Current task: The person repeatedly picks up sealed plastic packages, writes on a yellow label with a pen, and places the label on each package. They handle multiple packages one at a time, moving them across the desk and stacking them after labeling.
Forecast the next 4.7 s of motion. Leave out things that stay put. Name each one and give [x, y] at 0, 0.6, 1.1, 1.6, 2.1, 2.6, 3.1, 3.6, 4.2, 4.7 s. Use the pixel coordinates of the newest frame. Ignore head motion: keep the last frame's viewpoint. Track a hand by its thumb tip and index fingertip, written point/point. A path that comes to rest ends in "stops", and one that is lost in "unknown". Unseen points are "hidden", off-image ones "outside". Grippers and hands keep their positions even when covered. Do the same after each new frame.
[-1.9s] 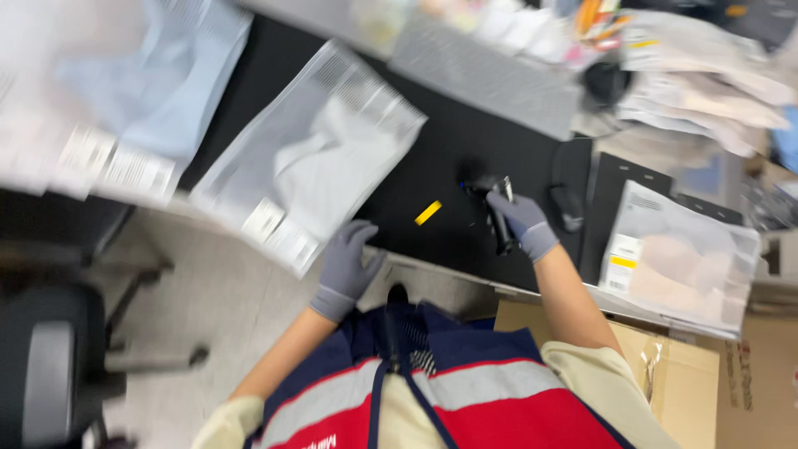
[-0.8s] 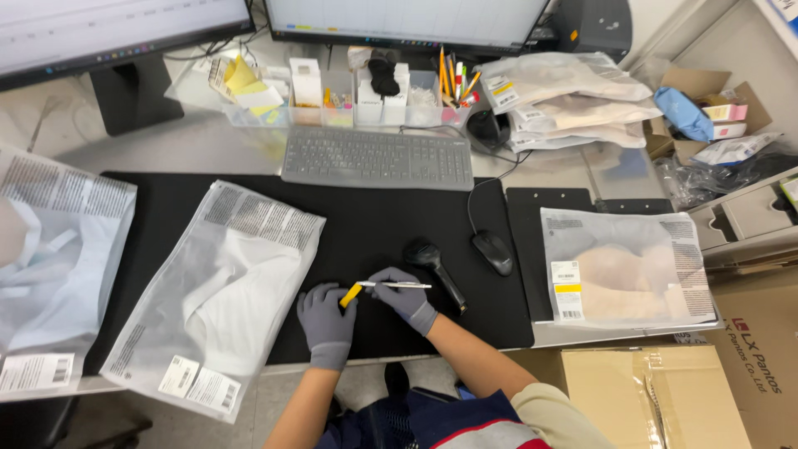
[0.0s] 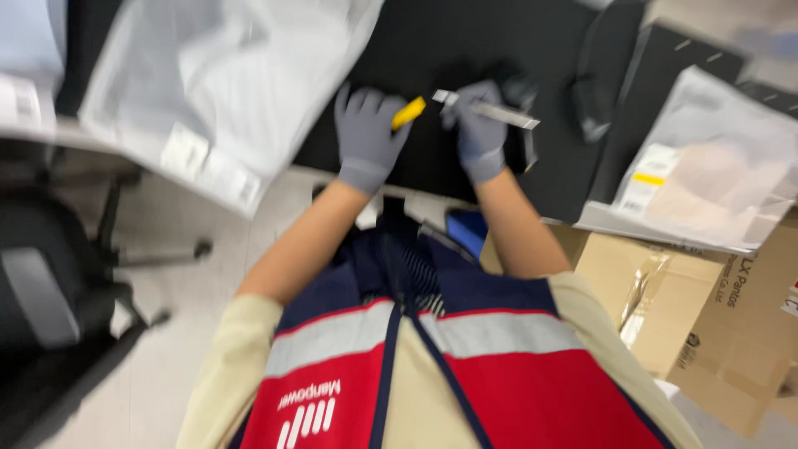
silver pen: [489, 110] [495, 131] [481, 165] [485, 163] [473, 141] [471, 142] [478, 140] [480, 138] stops
yellow sticky label pad: [408, 114] [417, 136] [416, 132] stops
left hand: [407, 124]/[400, 106] [412, 145]/[407, 138] [414, 147]/[406, 139] stops
right hand: [458, 103]/[460, 104] [467, 126]/[463, 122] [458, 131]/[449, 112] [461, 136]/[446, 126] [434, 137]/[434, 137] [434, 137]/[436, 139] [440, 136]/[440, 137] [444, 132]/[444, 133] [447, 127]/[448, 130] [452, 126]/[451, 128]

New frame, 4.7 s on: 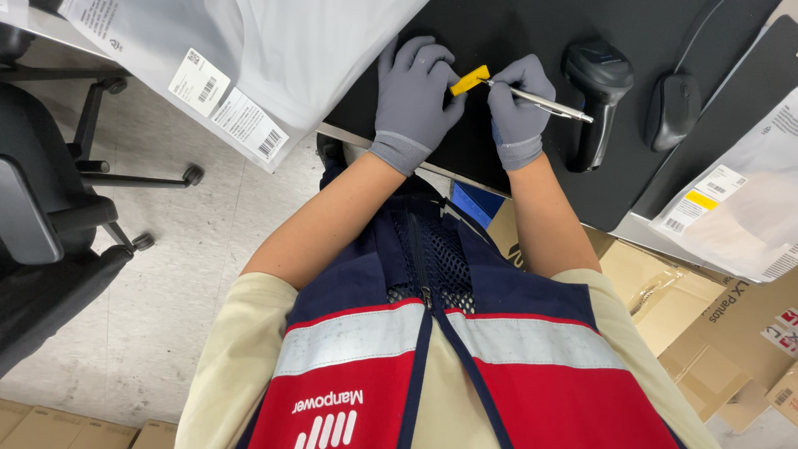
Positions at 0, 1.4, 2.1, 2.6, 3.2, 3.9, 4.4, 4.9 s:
silver pen: [539, 101] [463, 131] [466, 120] [471, 108] outside outside outside outside
yellow sticky label pad: [469, 80] [463, 79] [468, 86] [470, 121] stops
yellow label: hidden [473, 86] [468, 92] [435, 105] [326, 25] [320, 13] [326, 30] [338, 45]
plastic package with white garment: [256, 44] [256, 44] [256, 44] [256, 44] [256, 44] [284, 50] [283, 51] [280, 66]
left hand: [458, 93]/[448, 84] [454, 94]/[446, 82] [453, 96]/[459, 74] [423, 110]/[419, 104] [288, 62]/[302, 47] [286, 32]/[326, 34] [281, 30]/[325, 39] [287, 36]/[326, 40]
right hand: [502, 79]/[500, 82] [466, 107]/[469, 101] [479, 111]/[468, 78] [452, 118]/[456, 86] [342, 12]/[348, 13] [337, 4]/[343, 6] [338, 15]/[350, 20] [349, 33]/[360, 37]

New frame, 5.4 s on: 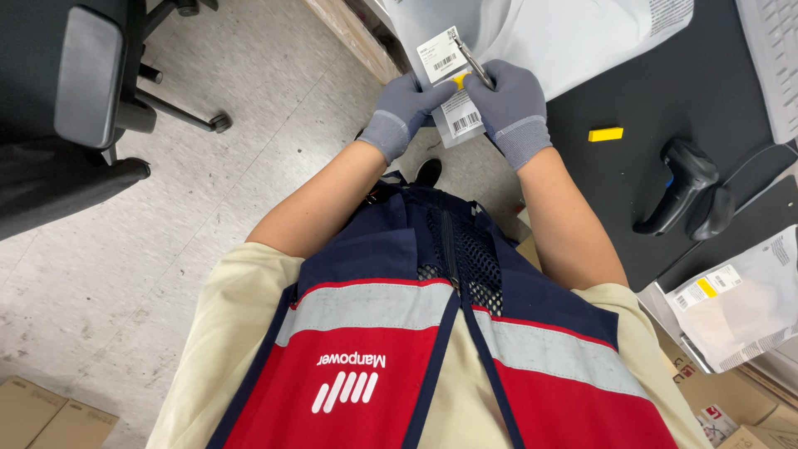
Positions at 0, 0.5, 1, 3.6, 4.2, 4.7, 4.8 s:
black barcode scanner: [682, 182] [682, 182] [682, 182] [682, 182] [653, 83] [570, 7] [640, 52]
silver pen: [474, 62] hidden hidden [729, 167] [691, 54] outside [645, 31]
yellow label: [458, 81] [449, 107] [568, 259] hidden hidden hidden hidden
plastic package with white garment: [536, 31] [662, 80] outside hidden hidden hidden hidden
left hand: [448, 84]/[448, 84] [437, 112]/[423, 126] [475, 211]/[498, 186] unknown
right hand: [472, 77]/[478, 85] [571, 91]/[561, 106] [673, 305]/[674, 297] [703, 166]/[715, 170] [658, 73]/[621, 66] [548, 8]/[533, 24] [612, 45]/[596, 55]

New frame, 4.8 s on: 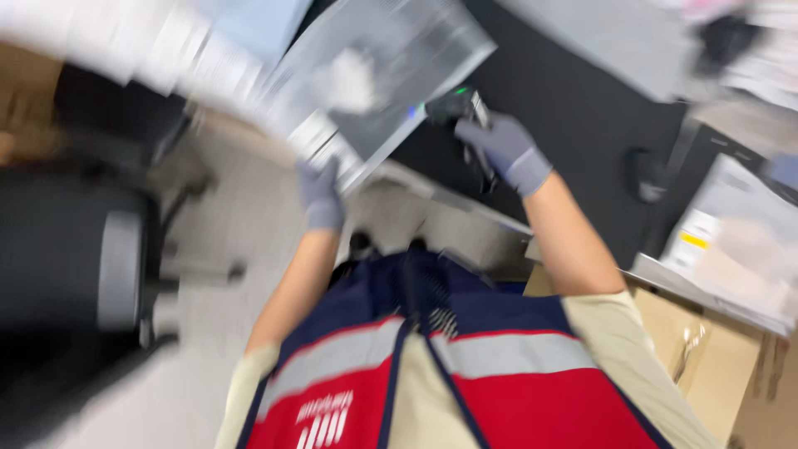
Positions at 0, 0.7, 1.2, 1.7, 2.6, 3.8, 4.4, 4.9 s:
black barcode scanner: [469, 128] [591, 159] [573, 153] stops
silver pen: [481, 110] [614, 152] [531, 181] [527, 181] [530, 181] [536, 179] [541, 178] [554, 167]
yellow sticky label pad: [500, 150] [500, 150] [485, 162] [478, 161] [484, 154] stops
plastic package with black garment: [374, 81] [318, 146] stops
left hand: [336, 155]/[320, 143] [364, 166]/[331, 138] [466, 183]/[460, 168] [474, 179]/[469, 172] [478, 178]/[472, 168] stops
right hand: [463, 127]/[463, 135] [591, 142]/[572, 138] [502, 175]/[504, 171] [494, 176]/[492, 174] [496, 173]/[495, 173] [502, 170]/[502, 171] [506, 168]/[506, 170] [522, 158]/[518, 159]

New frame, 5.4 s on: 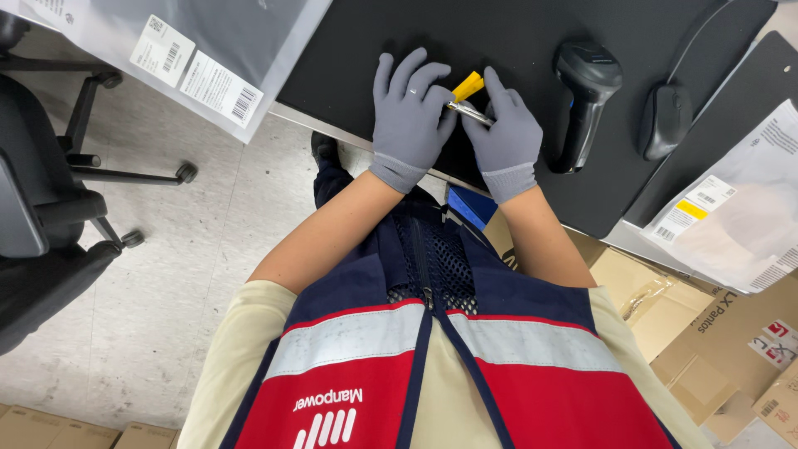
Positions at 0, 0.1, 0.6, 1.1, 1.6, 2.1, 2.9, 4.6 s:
silver pen: [471, 114] [472, 114] [451, 149] [335, 21] [334, 30] [376, 26] outside [670, 31]
yellow sticky label pad: [466, 86] [465, 85] [448, 89] [478, 140] stops
yellow label: hidden [475, 84] [442, 109] [298, 67] [308, 79] [331, 65] [328, 69] [167, 39]
plastic package with black garment: [202, 40] [202, 40] [202, 40] [202, 40] outside outside outside outside
left hand: [451, 108]/[447, 101] [451, 107]/[446, 100] [451, 101]/[439, 81] [243, 88]/[238, 69] [264, 63]/[303, 76] [330, 71]/[339, 74] [320, 95]/[302, 78] outside
right hand: [464, 107]/[490, 68] [465, 107]/[488, 72] [460, 120]/[462, 117] [327, 49]/[333, 48] [329, 51]/[339, 54] [369, 44]/[378, 45] outside [642, 47]/[658, 61]

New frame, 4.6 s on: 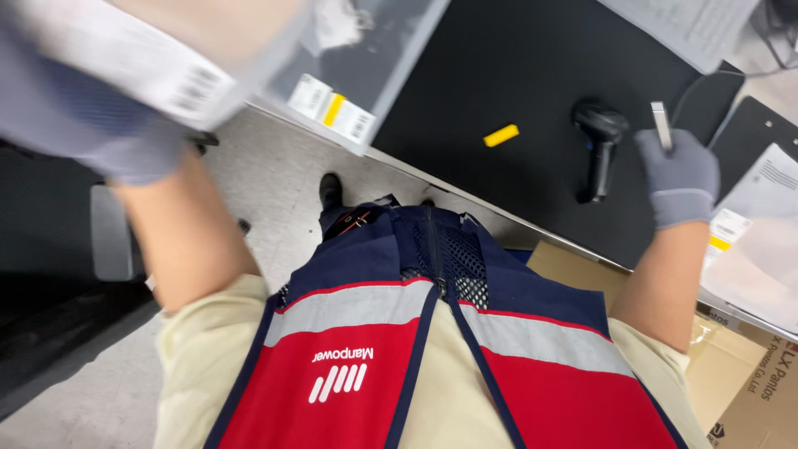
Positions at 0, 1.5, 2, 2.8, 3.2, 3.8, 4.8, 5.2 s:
silver pen: [662, 127] [590, 156] [536, 178] [527, 180] [529, 182] [533, 182] [539, 181] [541, 181]
yellow sticky label pad: [501, 135] [462, 138] [484, 159] stops
plastic package with beige bra: [187, 37] [333, 118] stops
left hand: [9, 8]/outside [461, 147]/[460, 119] [486, 161]/[488, 132] [475, 169]/[472, 157] stops
right hand: [643, 137]/[658, 148] [585, 160]/[585, 162] [511, 155]/[514, 145] [492, 165]/[493, 165] [494, 167]/[494, 169] [496, 167]/[497, 167] [507, 163]/[507, 163] [507, 164]/[508, 164]

